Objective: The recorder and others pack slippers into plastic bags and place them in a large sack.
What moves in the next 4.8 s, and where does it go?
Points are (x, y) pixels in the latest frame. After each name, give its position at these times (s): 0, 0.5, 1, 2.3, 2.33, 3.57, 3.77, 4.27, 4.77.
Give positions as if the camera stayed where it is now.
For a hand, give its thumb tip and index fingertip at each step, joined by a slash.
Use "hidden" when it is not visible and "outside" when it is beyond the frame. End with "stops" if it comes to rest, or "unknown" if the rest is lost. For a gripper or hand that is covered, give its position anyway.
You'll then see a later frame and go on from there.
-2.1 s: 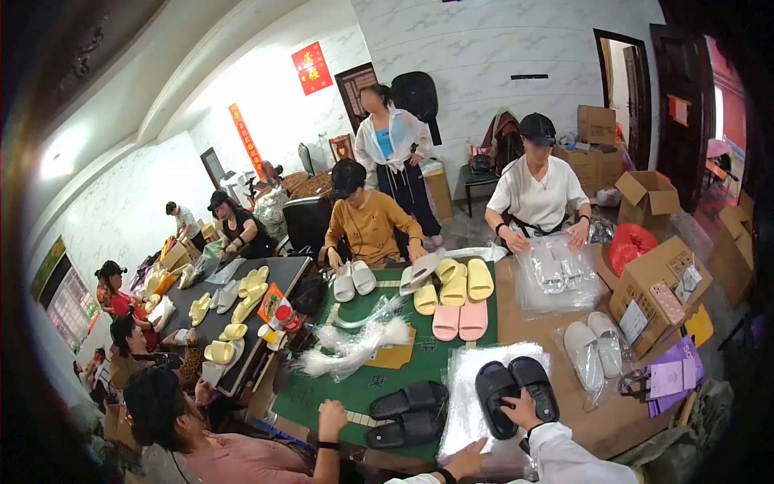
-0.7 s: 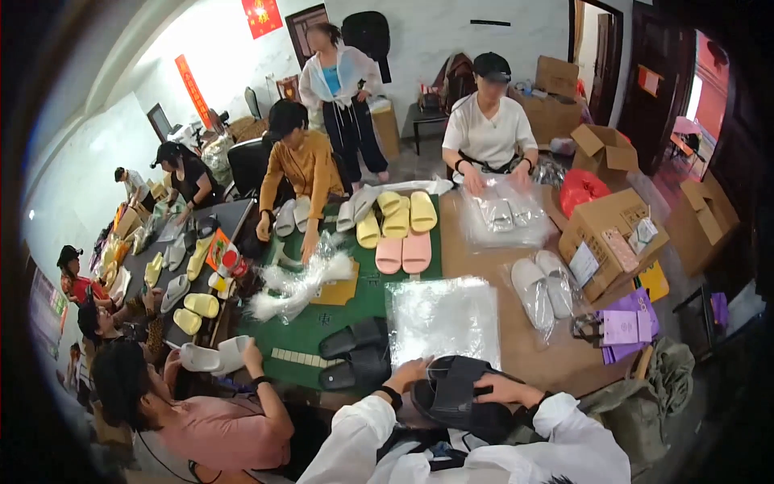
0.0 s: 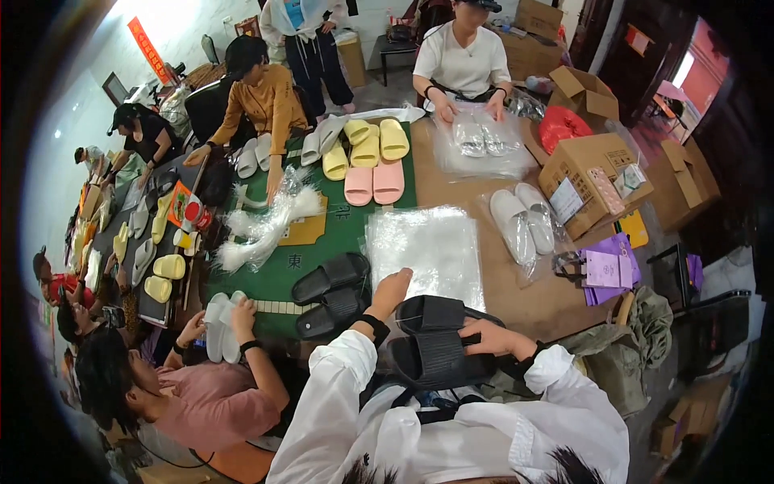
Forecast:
pair of black slippers: (445, 342) (462, 327) (483, 304) (453, 284) (453, 283) (453, 277) (442, 272) (412, 270) (437, 275)
clear plastic bag: (426, 258) (431, 255) (426, 260) (429, 266) (430, 265) (446, 285) (434, 282) (419, 290) (438, 291)
left hand: (409, 275)/(409, 273) (416, 279)/(423, 264) (430, 285)/(433, 271) (442, 300)/(450, 281) (442, 301)/(451, 284) (428, 335)/(431, 328) (434, 325)/(436, 326) (433, 299)/(439, 291) (459, 312)/(464, 313)
right hand: (463, 355)/(455, 340) (466, 340)/(464, 327) (466, 315)/(470, 305) (447, 306)/(452, 289) (447, 306)/(452, 288) (450, 275)/(463, 258) (441, 271)/(451, 250) (454, 302)/(453, 306) (488, 273)/(461, 275)

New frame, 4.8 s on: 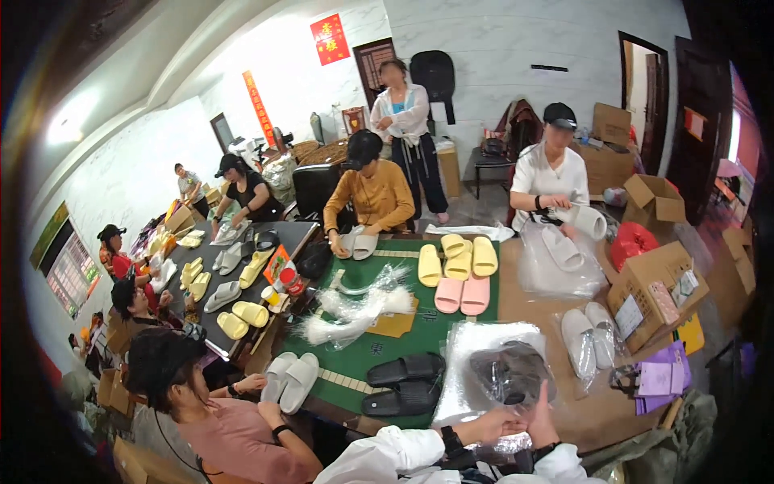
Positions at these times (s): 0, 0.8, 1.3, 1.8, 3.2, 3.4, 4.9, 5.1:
pair of black slippers: (510, 375) (532, 389) (593, 313) (598, 332) (578, 330) stops
pair of black slippers: (404, 386) (404, 386) (404, 386) (404, 386) (490, 390) (515, 399) (521, 459) (512, 461)
clear plastic bag: (508, 390) (523, 410) (598, 329) (600, 343) (581, 342) stops
left hand: (518, 415)/(522, 416) (475, 435)/(479, 421) (469, 443)/(473, 433) (458, 416)/(459, 399) (497, 376)/(503, 378) (480, 423)/(484, 422) (475, 414)/(480, 405) (475, 406)/(473, 406)
right hand: (551, 383)/(526, 384) (553, 371)/(546, 379) (613, 322)/(605, 325) (618, 366)/(625, 366) (470, 457)/(474, 455) (499, 430)/(500, 430) (533, 462)/(533, 459) (526, 463)/(527, 462)

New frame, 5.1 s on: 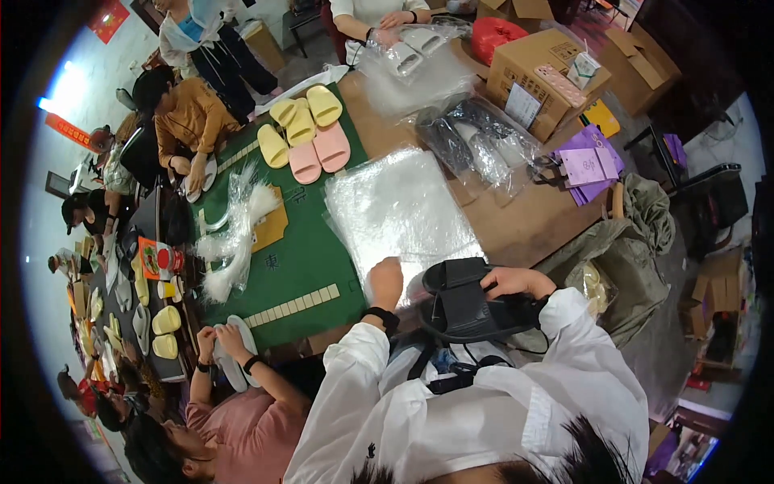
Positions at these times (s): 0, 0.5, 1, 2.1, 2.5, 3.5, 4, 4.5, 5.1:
pair of black slippers: (469, 136) (469, 136) (469, 136) (469, 136) (469, 136) (469, 136) (469, 136) (625, 146) (637, 313)
pair of black slippers: (474, 300) (463, 272) (446, 255) (496, 242) (604, 276) (607, 290) stops
clear plastic bag: (479, 146) (479, 146) (479, 146) (479, 146) (479, 146) (479, 146) (479, 146) (625, 169) (630, 313)
clear plastic bag: (402, 224) (392, 228) (401, 236) (478, 257) (604, 292) stops
bagged pair of white slippers: hidden hidden hidden (494, 154) (494, 154) (494, 154) (494, 154) (626, 195) (598, 303)
large green woven sack: (597, 276) (597, 276) (597, 276) (597, 276) (597, 276) (593, 270) (607, 274) (633, 283) (624, 303)
left hand: (400, 261)/(398, 262) (397, 254)/(396, 242) (423, 270)/(433, 249) (485, 243)/(494, 236) (573, 360)/(589, 350) (532, 292)/(533, 290) (533, 299)/(535, 289) (547, 271)/(554, 271) (560, 279)/(561, 294)
right hand: (489, 301)/(489, 298) (456, 269)/(459, 260) (444, 264)/(445, 252) (519, 281)/(509, 274) (581, 334)/(588, 332) (535, 220)/(538, 214) (495, 173)/(497, 175) (629, 193)/(622, 193) (613, 291)/(606, 288)

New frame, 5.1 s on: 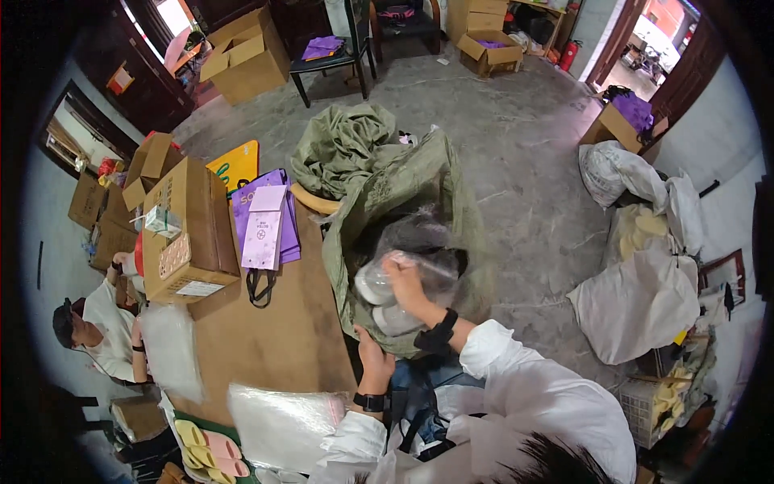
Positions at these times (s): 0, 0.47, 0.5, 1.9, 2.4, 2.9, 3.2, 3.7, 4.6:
pair of black slippers: (417, 242) (377, 258) (391, 251) (431, 274) (431, 274) (431, 274) (431, 274) hidden hidden
clear plastic bag: (414, 254) (377, 265) (390, 258) (427, 276) (427, 276) (427, 276) (427, 276) hidden hidden
bagged pair of white slippers: (389, 296) (358, 312) (372, 305) (391, 304) (391, 304) (391, 304) (391, 304) hidden hidden
large green woven sack: (405, 248) (393, 254) (408, 248) (396, 256) (403, 258) (402, 266) (404, 267) (354, 350) hidden
left hand: (356, 325)/(380, 316) (358, 328)/(368, 324) (358, 329)/(367, 325) (343, 327)/(350, 324) (360, 326)/(360, 326) (365, 336)/(357, 333) (364, 344)/(350, 342) (327, 445)/(321, 441) outside
right hand: (386, 260)/(383, 266) (363, 285)/(359, 279) (362, 290)/(356, 282) (480, 257)/(484, 262) (489, 257)/(496, 263) (490, 257)/(496, 265) (485, 253)/(493, 252) (297, 412)/(298, 410) outside

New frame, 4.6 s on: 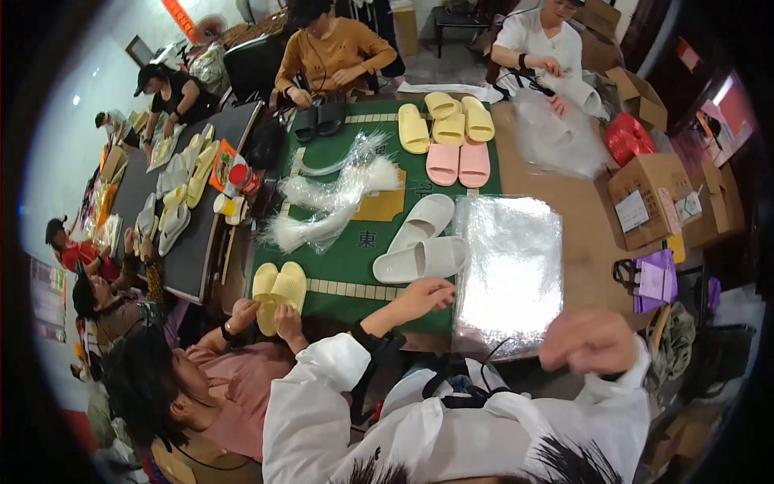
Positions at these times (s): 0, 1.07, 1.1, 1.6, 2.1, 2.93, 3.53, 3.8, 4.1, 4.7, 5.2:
pair of light grey slippers: (420, 244) (420, 244) (420, 244) (420, 244) (420, 244) (420, 244) (420, 244) (428, 249) (445, 243) (532, 278) (529, 283)
left hand: (451, 293)/(458, 293) outside/(604, 479) outside/(603, 472) (495, 312)/(494, 301) (414, 82)/(399, 94) (400, 412)/(403, 401) (444, 434)/(450, 444) (473, 343)/(477, 347) (486, 363)/(497, 364) (523, 463)/(546, 451) (483, 330)/(492, 320)
right hand: (572, 362)/(554, 361) (608, 364)/(595, 353) (608, 363)/(596, 351) (592, 359)/(582, 350) (575, 354)/(565, 350) (537, 329)/(526, 327) (447, 249)/(452, 234) (432, 254)/(429, 243) (446, 239)/(451, 235) (536, 280)/(533, 271) (523, 287)/(521, 286)

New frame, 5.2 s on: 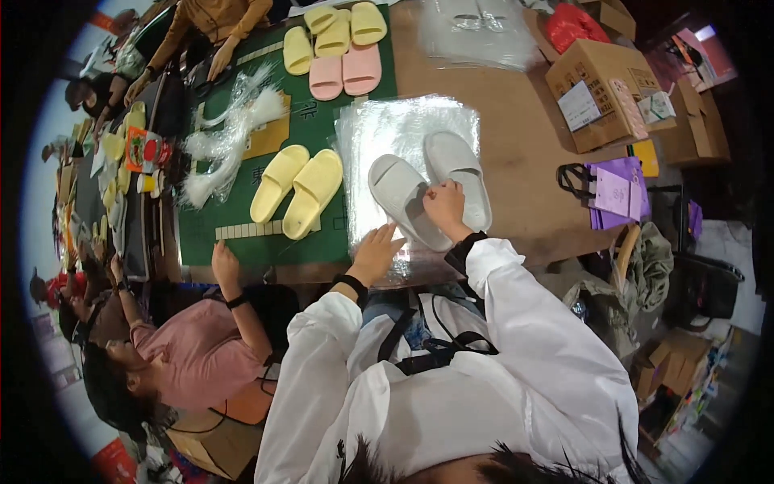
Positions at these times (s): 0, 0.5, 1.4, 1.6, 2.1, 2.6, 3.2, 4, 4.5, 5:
pair of light grey slippers: (432, 194) (417, 186) (468, 231) (476, 244) (452, 272) (447, 297) (474, 292) (489, 300) (481, 280) (494, 292)
clear plastic bag: hidden hidden (402, 187) (402, 187) (407, 184) (409, 170) (406, 176) (406, 176) (407, 170) (410, 176)
left hand: (391, 252)/(400, 240) (393, 258)/(401, 237) (384, 234)/(387, 231) (389, 235)/(393, 233) (385, 243)/(388, 238) (392, 219)/(397, 212) (400, 244)/(401, 224) (394, 203)/(395, 203) (413, 222)/(414, 208) (421, 226)/(416, 226)
right hand: (428, 199)/(427, 198) (413, 199)/(421, 182) (503, 221)/(497, 206) (514, 234)/(510, 218) (499, 270)/(490, 252) (486, 291)/(479, 283) (497, 285)/(493, 281) (507, 284)/(500, 275) (470, 268)/(473, 262) (494, 277)/(497, 273)

